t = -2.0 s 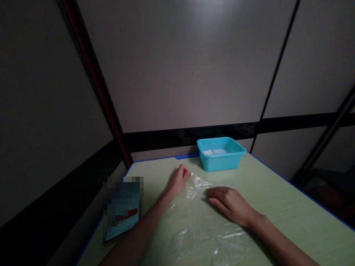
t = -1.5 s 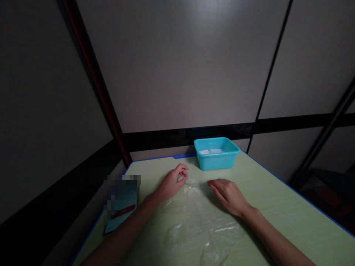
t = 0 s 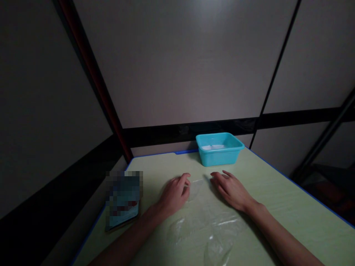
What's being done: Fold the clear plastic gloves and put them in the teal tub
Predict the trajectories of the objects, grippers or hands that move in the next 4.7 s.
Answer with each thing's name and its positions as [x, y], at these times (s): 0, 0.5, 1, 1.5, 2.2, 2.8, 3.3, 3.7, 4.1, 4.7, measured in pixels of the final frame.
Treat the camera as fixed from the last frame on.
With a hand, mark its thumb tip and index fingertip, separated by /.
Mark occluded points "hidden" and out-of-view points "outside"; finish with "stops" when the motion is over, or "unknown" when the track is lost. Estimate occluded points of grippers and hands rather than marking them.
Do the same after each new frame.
clear plastic glove: [204, 202] [203, 201] [203, 200] [204, 198] [204, 195] [202, 192] [202, 196] stops
left hand: [186, 188]/[192, 179] [193, 190]/[198, 181] [196, 202]/[201, 185] [197, 199]/[197, 177] [189, 188]/[194, 177] [217, 243]/[215, 240] [188, 178]/[191, 174] [187, 168]/[187, 168] [193, 178]/[195, 180] [196, 190]/[200, 179]
right hand: [217, 184]/[211, 178] [209, 186]/[200, 177] [207, 192]/[197, 181] [220, 183]/[212, 175] [220, 184]/[211, 172] [218, 185]/[208, 176] [215, 186]/[207, 179] [216, 184]/[208, 179] [215, 184]/[209, 181] [205, 185]/[198, 180]

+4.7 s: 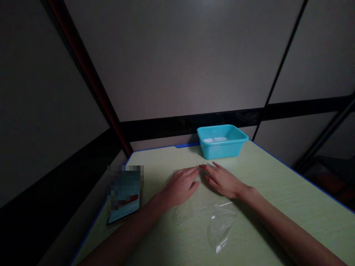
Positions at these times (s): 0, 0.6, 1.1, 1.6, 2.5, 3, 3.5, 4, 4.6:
clear plastic glove: [203, 190] [204, 189] [204, 189] [205, 187] [209, 185] [212, 184] [212, 184] [212, 181] [212, 181]
left hand: [198, 183]/[202, 173] [195, 184]/[202, 175] [189, 191]/[193, 194] [215, 250]/[210, 241] [216, 249]/[216, 248] [200, 190]/[204, 193] [194, 185]/[201, 174] [219, 214]/[227, 192] [219, 217]/[229, 196]
right hand: [208, 178]/[200, 173] [210, 175]/[204, 171] [208, 176]/[202, 173] [221, 169]/[215, 166] [237, 161]/[232, 163] [233, 163]/[228, 166] [228, 173]/[223, 172] [231, 191]/[230, 194] [242, 192]/[245, 199]

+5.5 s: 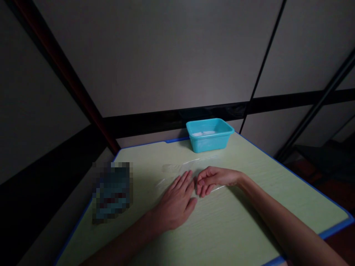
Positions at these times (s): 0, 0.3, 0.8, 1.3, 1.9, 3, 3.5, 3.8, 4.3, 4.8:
clear plastic glove: [196, 174] [199, 176] [199, 176] [196, 176] [196, 179] [194, 179] [199, 182] [199, 184] [196, 185] [196, 184]
left hand: [196, 201]/[198, 182] [195, 200]/[199, 180] [194, 199]/[198, 178] [191, 195]/[191, 167] [178, 181]/[177, 161] [220, 224]/[223, 200] [189, 186]/[194, 178] [171, 175]/[174, 162] [186, 185]/[193, 174] [193, 205]/[192, 175]
right hand: [200, 185]/[200, 190] [220, 178]/[222, 187] [227, 170]/[231, 178] [216, 156]/[210, 158] [214, 163]/[210, 166] [213, 172]/[207, 173] [211, 172]/[213, 179] [208, 195]/[206, 199] [198, 190]/[194, 191] [193, 207]/[194, 207]

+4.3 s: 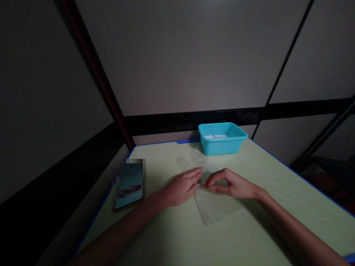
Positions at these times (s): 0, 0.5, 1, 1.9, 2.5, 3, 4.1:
clear plastic glove: [207, 186] [207, 185] [207, 185] [202, 184] [202, 186] [201, 185] [196, 182]
left hand: [197, 185]/[203, 175] [203, 206]/[203, 176] [191, 175]/[190, 159] [197, 193]/[201, 172] [198, 191]/[199, 170] [183, 171]/[183, 160] [217, 225]/[221, 194]
right hand: [210, 190]/[206, 191] [206, 206]/[206, 207] [215, 177]/[213, 181] [210, 177]/[204, 167] [207, 187]/[201, 167] [206, 177]/[203, 164] [207, 162]/[201, 156]

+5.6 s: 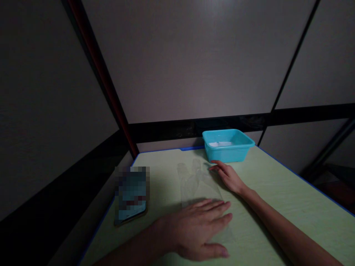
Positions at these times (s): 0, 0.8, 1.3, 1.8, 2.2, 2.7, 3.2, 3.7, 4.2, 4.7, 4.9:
left hand: [225, 248]/[235, 216] [192, 186]/[199, 180] [194, 188]/[199, 178] [186, 179]/[189, 162] [186, 178]/[190, 164] [233, 252]/[240, 221] [233, 254]/[241, 225] [234, 260]/[244, 228] outside/[248, 237] outside/[244, 223] outside/[242, 224]
right hand: [217, 168]/[210, 163] [207, 182]/[201, 178] [208, 182]/[201, 177] [216, 175]/[207, 168] [216, 174]/[208, 167] [212, 178]/[210, 166] [211, 180]/[208, 168] [211, 180]/[208, 169] [211, 178]/[207, 169] [213, 176]/[207, 169] [214, 175]/[207, 169]

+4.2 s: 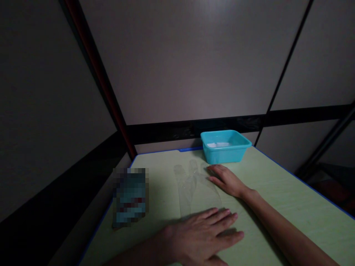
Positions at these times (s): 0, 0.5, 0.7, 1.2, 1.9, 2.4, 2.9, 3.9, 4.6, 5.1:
clear plastic glove: [200, 199] [198, 198] [199, 199] [199, 199] [198, 199] [196, 199] [197, 200] [198, 204] [201, 207] [199, 205]
left hand: outside/[246, 235] outside/[242, 222] outside/[240, 223] [226, 259]/[240, 227] [222, 256]/[236, 227] [225, 250]/[240, 239] [229, 256]/[242, 244] outside/[249, 246] [199, 194]/[206, 179] [199, 195]/[207, 181]
right hand: [210, 178]/[206, 170] [211, 176]/[205, 170] [212, 175]/[206, 170] [196, 184]/[184, 176] unknown

